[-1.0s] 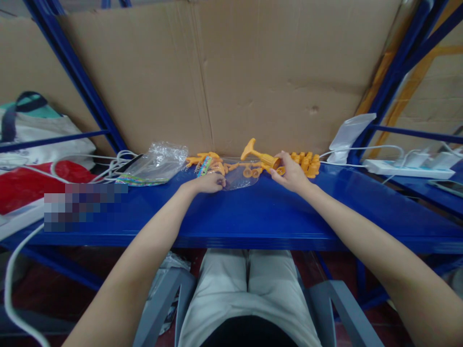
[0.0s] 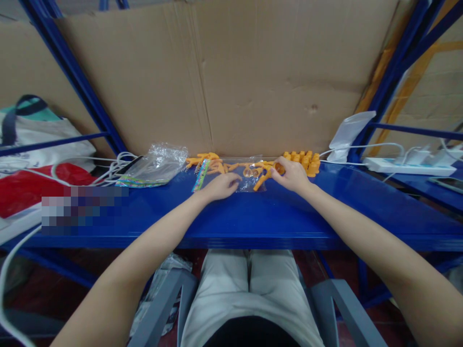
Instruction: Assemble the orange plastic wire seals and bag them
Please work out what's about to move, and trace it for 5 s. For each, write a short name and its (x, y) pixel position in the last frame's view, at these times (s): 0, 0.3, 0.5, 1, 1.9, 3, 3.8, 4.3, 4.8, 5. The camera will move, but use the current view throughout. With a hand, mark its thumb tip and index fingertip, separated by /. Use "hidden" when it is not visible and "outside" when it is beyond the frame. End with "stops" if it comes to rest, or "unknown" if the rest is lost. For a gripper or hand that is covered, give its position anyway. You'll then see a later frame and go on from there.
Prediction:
clear plastic bag with colorful header: (228, 175) (227, 179) (226, 179) (226, 177) (238, 181) (234, 180) (237, 179) (236, 179) stops
orange plastic T-handled seal piece: (270, 172) (275, 173) (274, 173) (267, 171) (249, 185) (229, 184) (230, 184) (226, 184) (222, 185) (221, 185)
left hand: (237, 184)/(242, 182) (248, 189)/(252, 180) (249, 187)/(257, 182) (248, 184)/(253, 186) (255, 180)/(262, 178) (212, 177)/(213, 180) (213, 177)/(213, 179) (212, 175)/(214, 177) (211, 172)/(214, 175) (208, 171)/(211, 174)
right hand: (269, 168)/(272, 168) (275, 163)/(277, 164) (274, 164)/(275, 165) (273, 161)/(273, 162) (254, 188)/(254, 185) (236, 183)/(233, 183) (245, 186)/(242, 182) (242, 188)/(237, 186) (240, 184)/(236, 188) (237, 185)/(236, 188)

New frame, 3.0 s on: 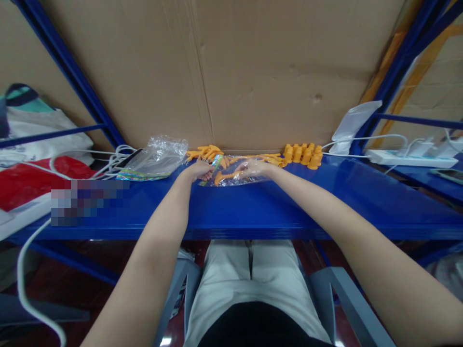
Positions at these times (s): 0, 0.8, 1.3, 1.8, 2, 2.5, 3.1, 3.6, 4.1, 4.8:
orange plastic T-handled seal piece: (230, 176) (232, 177) (228, 177) (224, 178) (222, 178) (222, 177) (222, 177) (223, 178) (225, 180) (221, 184)
left hand: (213, 170)/(214, 173) (214, 170)/(214, 172) (213, 168)/(215, 170) (212, 165)/(215, 168) (209, 164)/(212, 167) (206, 163)/(207, 168) (207, 163)/(207, 169) (224, 157)/(222, 153) (233, 158)/(232, 152) (232, 158)/(230, 150)
right hand: (238, 176)/(234, 176) (247, 178)/(244, 175) (243, 180)/(239, 178) (241, 177)/(238, 180) (239, 177)/(237, 180) (238, 179)/(234, 178) (237, 179)/(232, 177) (233, 180)/(233, 179) (234, 181)/(234, 180) (234, 186)/(229, 183)

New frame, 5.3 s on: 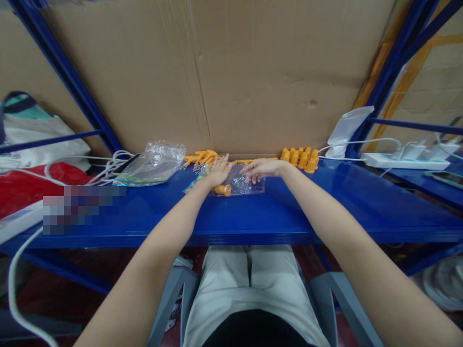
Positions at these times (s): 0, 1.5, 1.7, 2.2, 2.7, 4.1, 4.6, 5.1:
clear plastic bag with colorful header: (227, 180) (227, 181) (227, 181) (227, 181) (227, 181) (241, 184) stops
orange plastic T-handled seal piece: (218, 189) (218, 189) (218, 189) (218, 189) (218, 189) (229, 191) hidden hidden
orange plastic T-handled seal piece: (271, 161) (270, 165) (270, 165) (269, 146) (273, 167) (239, 176) stops
left hand: (231, 163)/(228, 155) (229, 163)/(226, 157) (229, 163)/(226, 157) (228, 163)/(225, 157) (229, 163)/(225, 157) (221, 151)/(218, 143) unknown
right hand: (245, 178)/(237, 176) (265, 171)/(268, 167) (267, 173)/(271, 169) (267, 150)/(276, 154) (275, 162)/(280, 163) (240, 178)/(243, 176) stops

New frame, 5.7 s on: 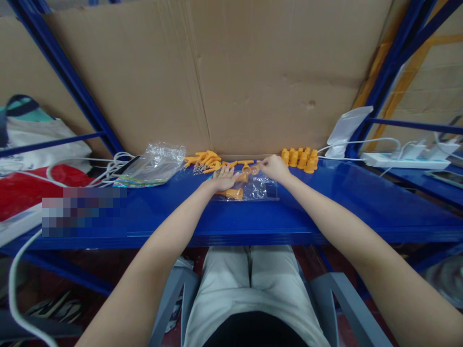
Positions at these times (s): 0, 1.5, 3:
left hand: (239, 172)/(233, 167) (235, 175)/(228, 169) (237, 173)/(238, 181)

